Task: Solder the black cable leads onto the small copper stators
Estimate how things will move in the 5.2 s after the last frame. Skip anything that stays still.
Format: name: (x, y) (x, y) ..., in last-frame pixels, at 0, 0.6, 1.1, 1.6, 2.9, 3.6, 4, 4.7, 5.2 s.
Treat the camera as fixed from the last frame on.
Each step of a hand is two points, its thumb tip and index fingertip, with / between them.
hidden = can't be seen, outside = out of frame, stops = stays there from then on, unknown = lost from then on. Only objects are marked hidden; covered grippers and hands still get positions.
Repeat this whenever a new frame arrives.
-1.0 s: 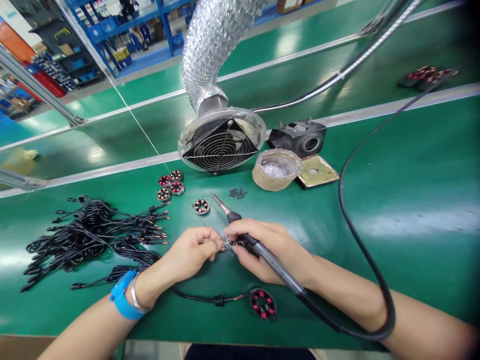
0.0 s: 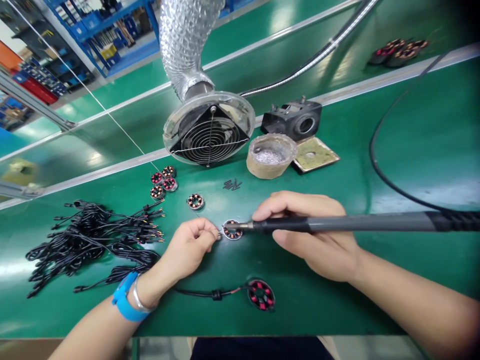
soldering iron: (307, 225) (304, 230) (309, 237) (320, 239) (257, 250) (258, 244) (256, 247) (253, 231) (313, 242)
solder wire: (124, 132) (129, 135) (130, 138) (128, 136) (136, 128) (126, 131) (126, 131) (131, 131) (132, 131)
left hand: (216, 235)/(216, 241) (220, 233)/(216, 242) (219, 234)/(217, 242) (220, 232)/(216, 243) (223, 235)/(222, 245) (224, 233)/(220, 246) (228, 234)/(218, 247) (220, 231)/(214, 237) (220, 232)/(219, 238)
right hand: (273, 225)/(258, 227) (275, 231)/(258, 236) (277, 235)/(258, 241) (284, 236)/(264, 240) (232, 236)/(216, 235) (236, 237)/(217, 233) (236, 233)/(221, 235) (237, 230)/(223, 219) (266, 230)/(242, 206)

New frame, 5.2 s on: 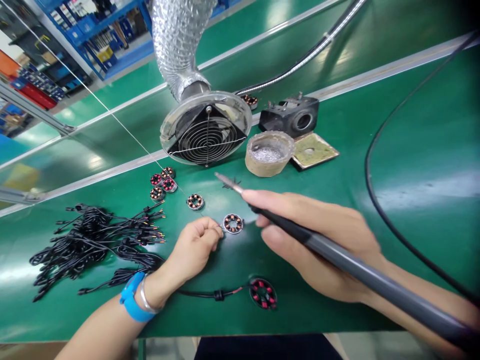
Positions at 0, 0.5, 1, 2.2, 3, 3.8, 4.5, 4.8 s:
soldering iron: (311, 240) (322, 263) (317, 263) (329, 267) (259, 235) (252, 229) (244, 235) (240, 237)
copper stator: (233, 224) (233, 224) (233, 224) (233, 224) (233, 224) (229, 225) (240, 241) (245, 249)
solder wire: (129, 134) (138, 140) (140, 141) (135, 138) (125, 131) (129, 129) (135, 133) (87, 156)
left hand: (221, 232)/(220, 238) (220, 233)/(221, 239) (222, 232)/(220, 241) (221, 232)/(220, 241) (222, 231)/(219, 238) (221, 231)/(224, 237) (217, 234)/(225, 241) (221, 247)/(234, 246)
right hand: (264, 229)/(240, 205) (286, 253)/(264, 249) (284, 255)/(261, 248) (293, 255)/(268, 250) (242, 229)/(234, 226) (233, 229)/(223, 221) (228, 229)/(217, 231) (227, 230)/(216, 228)

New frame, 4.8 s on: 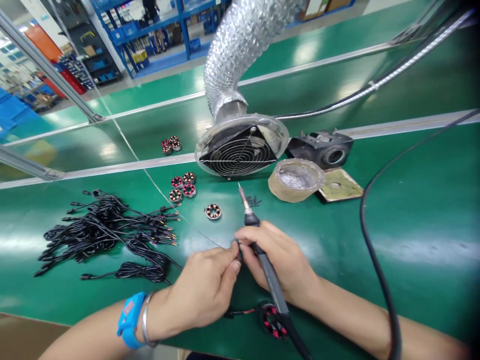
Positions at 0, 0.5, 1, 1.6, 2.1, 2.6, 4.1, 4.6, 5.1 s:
soldering iron: (262, 256) (298, 306) (274, 323) (141, 127) (181, 118) (164, 125) (275, 262) (279, 256) (285, 259)
copper stator: (261, 269) (270, 285) (264, 293) hidden hidden hidden hidden hidden hidden
red stator: (274, 321) (276, 334) hidden hidden hidden (142, 131) stops
black bundled cable: (139, 271) (137, 281) (143, 288) (79, 145) (129, 133) (98, 142) stops
solder wire: (129, 146) (146, 165) (109, 161) hidden hidden hidden (183, 143) (195, 150) (198, 125)
copper stator: hidden hidden hidden hidden hidden hidden hidden (212, 209) (234, 251)
copper stator: hidden hidden hidden hidden (146, 156) hidden (190, 228) stops
left hand: (239, 261)/(250, 263) (133, 252)/(142, 242) (126, 298)/(128, 283) (83, 151)/(79, 148) (149, 157)/(147, 149) unknown
right hand: (248, 245)/(238, 241) (263, 312)/(255, 276) (259, 313)/(253, 286) (138, 136)/(142, 126) (175, 126)/(180, 119) (162, 128)/(161, 118) (256, 250)/(248, 248) (257, 242)/(251, 238) (269, 248)/(259, 243)

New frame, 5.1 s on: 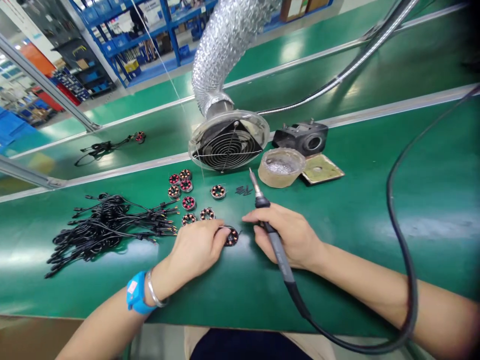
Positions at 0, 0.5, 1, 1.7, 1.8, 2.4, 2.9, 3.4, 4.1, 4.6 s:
soldering iron: (272, 234) (248, 238) (254, 245) (253, 245) (253, 245) (254, 246) (260, 249) (258, 248) (253, 246) (260, 236)
solder wire: (187, 125) (163, 139) (169, 144) (159, 143) (173, 138) (166, 139) (169, 130) (118, 148) (139, 144) (144, 143)
copper stator: (230, 236) (231, 232) (238, 245) (238, 244) (238, 244) (238, 244) (243, 249) (242, 248) (238, 248) (249, 239)
black bundled cable: hidden hidden hidden hidden hidden hidden hidden (85, 247) (99, 238) (82, 268)
left hand: (224, 229)/(222, 233) (222, 232)/(218, 242) (231, 239)/(218, 245) (231, 255)/(221, 264) (231, 253)/(219, 260) (232, 237)/(217, 244) (235, 260)/(230, 264) (91, 211)/(108, 212) (120, 200)/(122, 202) (116, 241)/(114, 246)
right hand: (259, 228)/(249, 223) (236, 238)/(228, 228) (245, 247)/(235, 236) (246, 248)/(235, 235) (246, 248)/(235, 236) (247, 248)/(236, 237) (246, 252)/(236, 240) (242, 252)/(234, 237) (241, 251)/(230, 236) (254, 244)/(238, 226)

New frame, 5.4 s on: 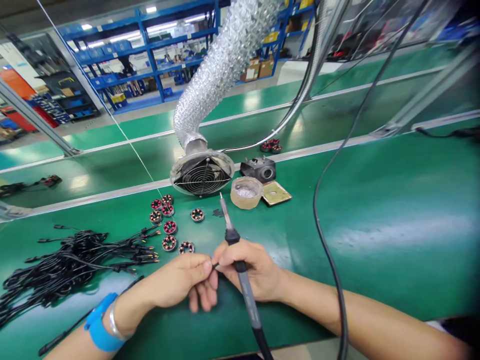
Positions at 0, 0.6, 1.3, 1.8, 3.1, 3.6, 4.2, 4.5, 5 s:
soldering iron: (242, 274) (239, 254) (235, 261) (234, 259) (273, 238) (271, 244) (273, 241) (246, 250) (244, 261)
solder wire: (135, 153) (141, 157) (157, 160) (153, 161) (149, 172) (150, 174) (150, 172) (149, 170) (145, 174)
black bundled cable: (124, 296) (125, 295) (126, 295) (128, 292) (135, 289) (137, 286) stops
left hand: (217, 258)/(214, 285) (216, 250)/(216, 267) (216, 256)/(216, 267) (215, 256)/(214, 267) (209, 251)/(209, 263) (211, 250)/(208, 265) (211, 251)/(208, 264) (212, 250)/(210, 266) (214, 249)/(212, 266)
right hand: (222, 264)/(221, 261) (220, 253)/(220, 243) (220, 249)/(213, 247) (219, 248)/(210, 245) (254, 242)/(246, 240) (252, 248)/(241, 245) (251, 241)/(241, 238) (227, 244)/(215, 238) (227, 252)/(213, 249)

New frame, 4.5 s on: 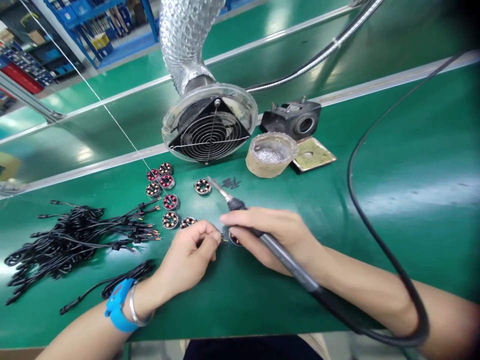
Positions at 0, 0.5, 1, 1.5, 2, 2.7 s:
soldering iron: (266, 238) (262, 251) (257, 239) (293, 243) (324, 241) (338, 256)
solder wire: (124, 132) (117, 137) (110, 134) (113, 135) (115, 136) (118, 138)
right hand: (239, 228)/(223, 222) (238, 236)/(221, 235) (235, 235)/(220, 224) (256, 230)/(236, 218) (282, 236)/(271, 239) (290, 250)/(272, 247)

